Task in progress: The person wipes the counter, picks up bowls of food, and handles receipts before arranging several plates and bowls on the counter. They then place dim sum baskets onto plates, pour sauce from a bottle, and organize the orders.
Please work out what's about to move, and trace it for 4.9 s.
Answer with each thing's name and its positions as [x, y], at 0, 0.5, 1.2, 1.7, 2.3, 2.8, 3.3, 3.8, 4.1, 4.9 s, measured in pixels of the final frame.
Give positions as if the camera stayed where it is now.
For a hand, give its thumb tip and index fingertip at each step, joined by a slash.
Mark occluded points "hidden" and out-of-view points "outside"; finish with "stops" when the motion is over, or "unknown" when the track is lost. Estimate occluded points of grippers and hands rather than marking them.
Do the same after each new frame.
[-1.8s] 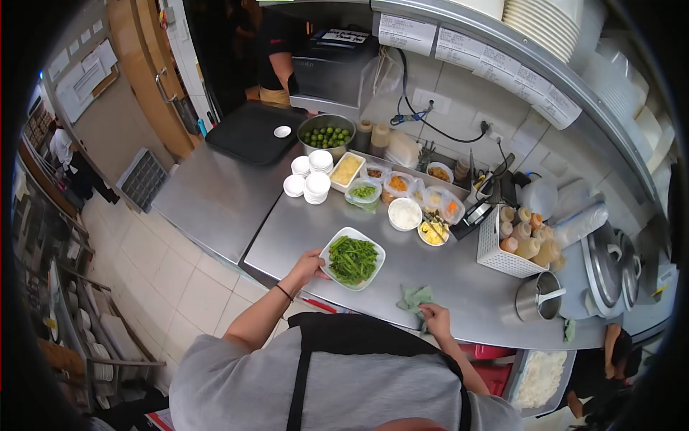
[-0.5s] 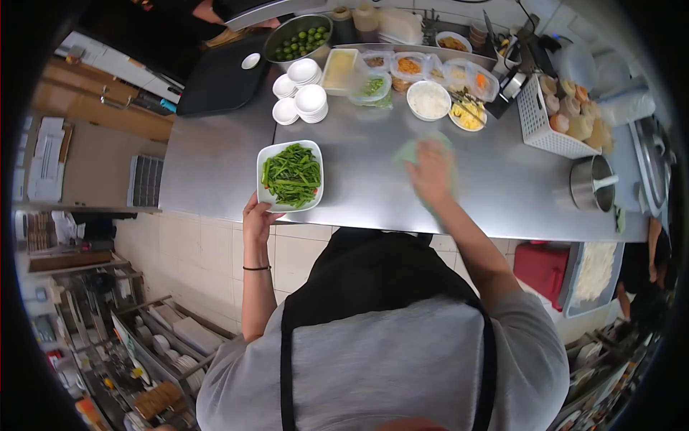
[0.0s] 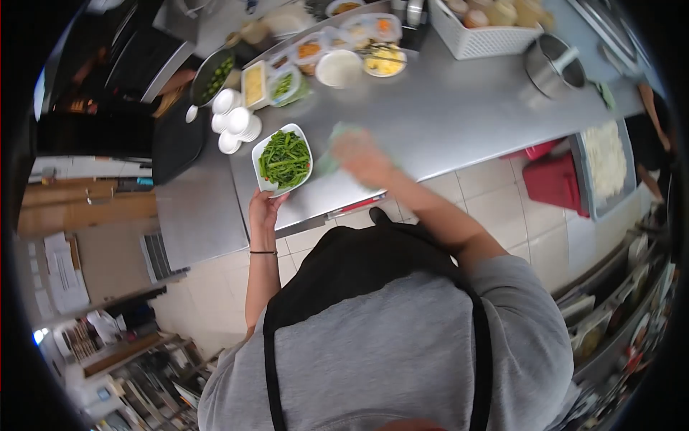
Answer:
square white bowl of green vegetables: [283, 159] [307, 151] [306, 152] [306, 152] [235, 183] [169, 198] [108, 183] stops
green wiping cloth: [342, 149] [512, 107] [512, 111] [512, 111] [512, 111] [512, 111] [512, 111] [512, 111] [512, 111] [489, 113]
small round bowl of rice: [339, 69] [339, 69] [339, 69] [339, 69] [339, 69] [331, 69] [260, 162] [187, 196] stops
small brown wooden clip: hidden hidden hidden [389, 194] [264, 141] [180, 166] [169, 165] stops
left hand: [272, 189]/[271, 176] [293, 175]/[296, 169] [286, 201]/[285, 195] [289, 187]/[290, 181] [241, 205]/[244, 193] [191, 203]/[192, 199] [203, 227]/[205, 222] [207, 251]/[210, 243] [215, 215]/[219, 211] [96, 29]/[94, 20]
right hand: [350, 159]/[343, 145] [512, 114]/[520, 102] [442, 166]/[441, 162] [396, 184]/[405, 184] [341, 88]/[345, 92] [346, 76]/[346, 72] [282, 148]/[283, 148] [208, 182]/[211, 170] [256, 166]/[257, 168] [462, 119]/[470, 102]

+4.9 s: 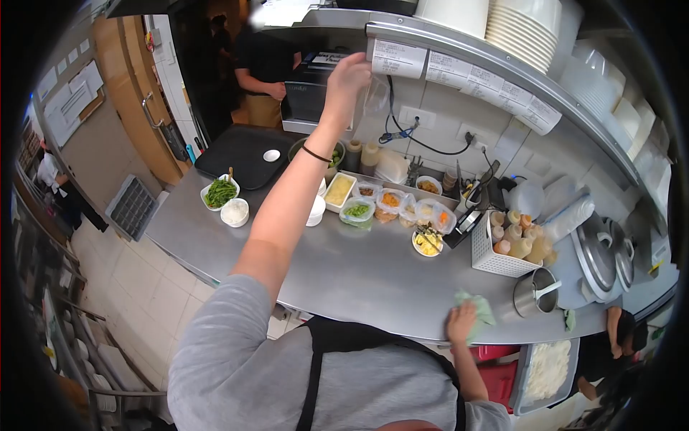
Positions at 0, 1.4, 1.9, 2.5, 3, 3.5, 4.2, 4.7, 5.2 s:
green wiping cloth: [474, 311] [494, 327] [372, 274] [396, 252] stops
white printed receipt: hidden [324, 59] [326, 59] [328, 61] [327, 62] [336, 123] [337, 200] [334, 248] [228, 313]
white printed receipt: hidden hidden hidden hidden hidden [333, 88] [442, 179] [560, 129] hidden
left hand: [365, 70]/[363, 54] [339, 120]/[346, 115] [304, 61]/[300, 52] [308, 63]/[308, 58] [309, 61]/[308, 58] [317, 126]/[318, 123] [338, 207]/[335, 187] [333, 253]/[327, 236] [239, 316]/[227, 296]
right hand: [454, 308]/[465, 299] [486, 326]/[496, 320] [350, 293]/[360, 269] [381, 247]/[391, 231] [366, 272]/[374, 252] [368, 219]/[390, 186] [463, 192]/[461, 182] [572, 143]/[579, 134] [251, 306]/[239, 281]

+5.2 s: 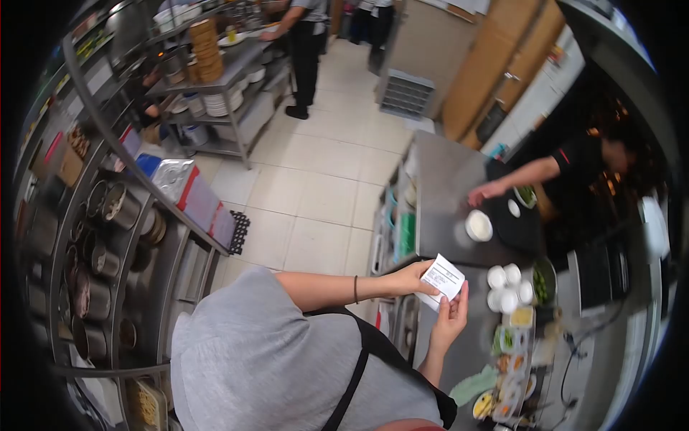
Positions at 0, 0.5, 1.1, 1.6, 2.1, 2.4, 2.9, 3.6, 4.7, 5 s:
white printed receipt: [441, 281] [304, 151] [314, 83] [259, 49] outside outside hidden hidden hidden hidden
left hand: [435, 289]/[447, 269] [297, 150]/[300, 148] [290, 89]/[289, 92] [244, 109]/[243, 113] [229, 115]/[228, 119] [248, 109]/[248, 112] [259, 111]/[258, 115] [246, 72]/[239, 78] [237, 137]/[236, 148] [258, 170]/[259, 182]
right hand: [444, 296]/[465, 280] [327, 162]/[321, 156] [327, 89]/[320, 87] [265, 54]/[259, 53] outside outside outside [275, 55]/[274, 55] [256, 104]/[261, 102] [284, 124]/[289, 122]

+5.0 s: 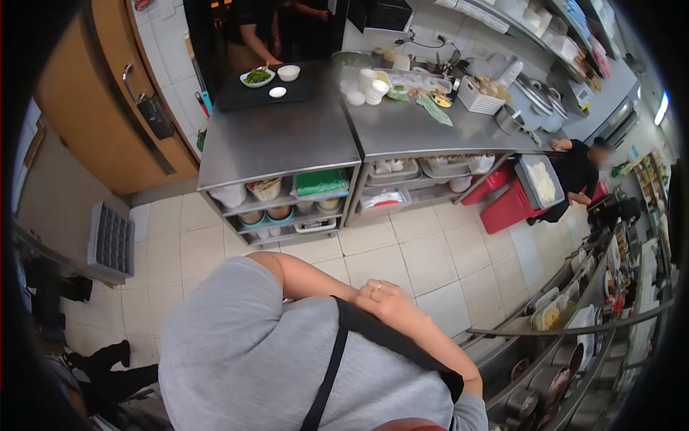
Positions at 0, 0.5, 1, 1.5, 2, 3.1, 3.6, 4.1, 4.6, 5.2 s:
green wiping cloth: [434, 109] [434, 109] [434, 109] [434, 109] [434, 110] [391, 121] [486, 137] [532, 171] [512, 142] [464, 126]
small brown wooden clip: hidden hidden hidden hidden hidden [350, 93] [426, 118] [427, 123] [412, 104] [411, 100]
left hand: [399, 318]/[404, 312] [442, 254]/[442, 253] [421, 145]/[417, 148] [331, 104]/[327, 92] [331, 107]/[331, 93] [376, 88]/[370, 76] [446, 114]/[442, 104] [450, 119]/[442, 110] [437, 101]/[424, 92] [414, 112]/[404, 110]
right hand: [363, 307]/[356, 301] [431, 226]/[432, 221] [476, 158]/[479, 156] [448, 140]/[451, 139] [437, 122]/[439, 120] [402, 131]/[396, 120] [488, 129]/[490, 123] [530, 161]/[530, 162] [509, 136]/[512, 133] [468, 126]/[465, 120]

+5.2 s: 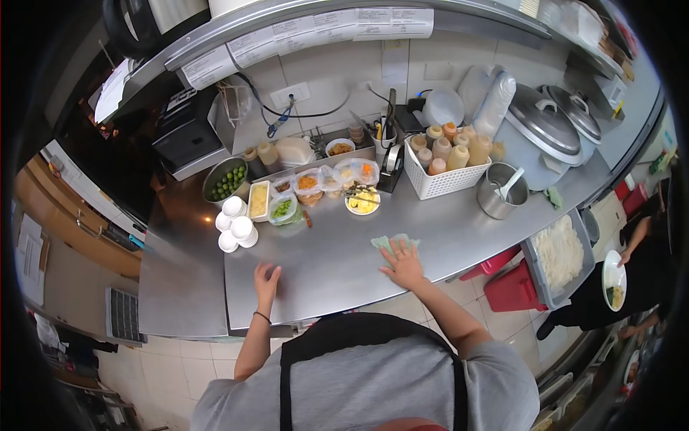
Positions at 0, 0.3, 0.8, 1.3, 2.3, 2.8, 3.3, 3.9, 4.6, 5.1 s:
green wiping cloth: [396, 247] [315, 276] [342, 259] [454, 303] [464, 206] [432, 206] [485, 282] [410, 269] [484, 252] [469, 260]
large white plate of rice, meat and greens: [614, 280] [614, 280] [614, 280] [614, 280] [435, 226] [428, 230] stops
left hand: [282, 267]/[272, 261] [281, 275]/[276, 269] [304, 265]/[303, 258] [383, 240]/[383, 236] [380, 223]/[379, 212] [384, 220]/[385, 211] [384, 236]/[384, 229] [392, 247]/[395, 244] [384, 250]/[388, 246] [383, 250]/[387, 246]
right hand: [384, 264]/[384, 249] [309, 297]/[301, 279] [341, 269]/[340, 255] [461, 297]/[461, 292] [466, 212]/[457, 204] [439, 216]/[428, 211] [487, 265]/[477, 258] [416, 277]/[412, 266] [473, 223]/[473, 217] [464, 251]/[461, 250]

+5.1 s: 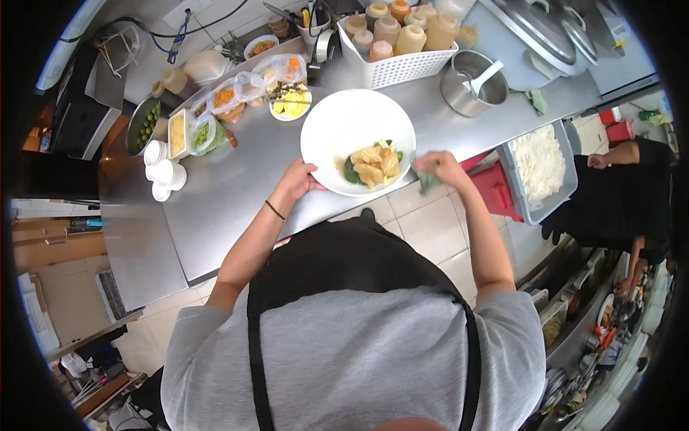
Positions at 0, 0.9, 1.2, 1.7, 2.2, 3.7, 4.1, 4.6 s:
green wiping cloth: [426, 176] [405, 162] [412, 206] hidden hidden [395, 185] [427, 148] [416, 144]
large white plate of rice, meat and greens: [357, 142] [329, 156] [345, 153] [381, 150] [382, 149] [344, 132] stops
left hand: [317, 164]/[323, 156] [292, 185]/[294, 166] [305, 183]/[310, 163] [333, 178]/[340, 152] [327, 183]/[340, 159] outside outside [295, 148]/[291, 139]
right hand: [421, 159]/[419, 157] [397, 154]/[393, 140] [411, 199]/[406, 191] [440, 155]/[420, 143] [397, 154]/[372, 146] [396, 195]/[388, 187] [429, 145]/[430, 133] [394, 160]/[402, 140]

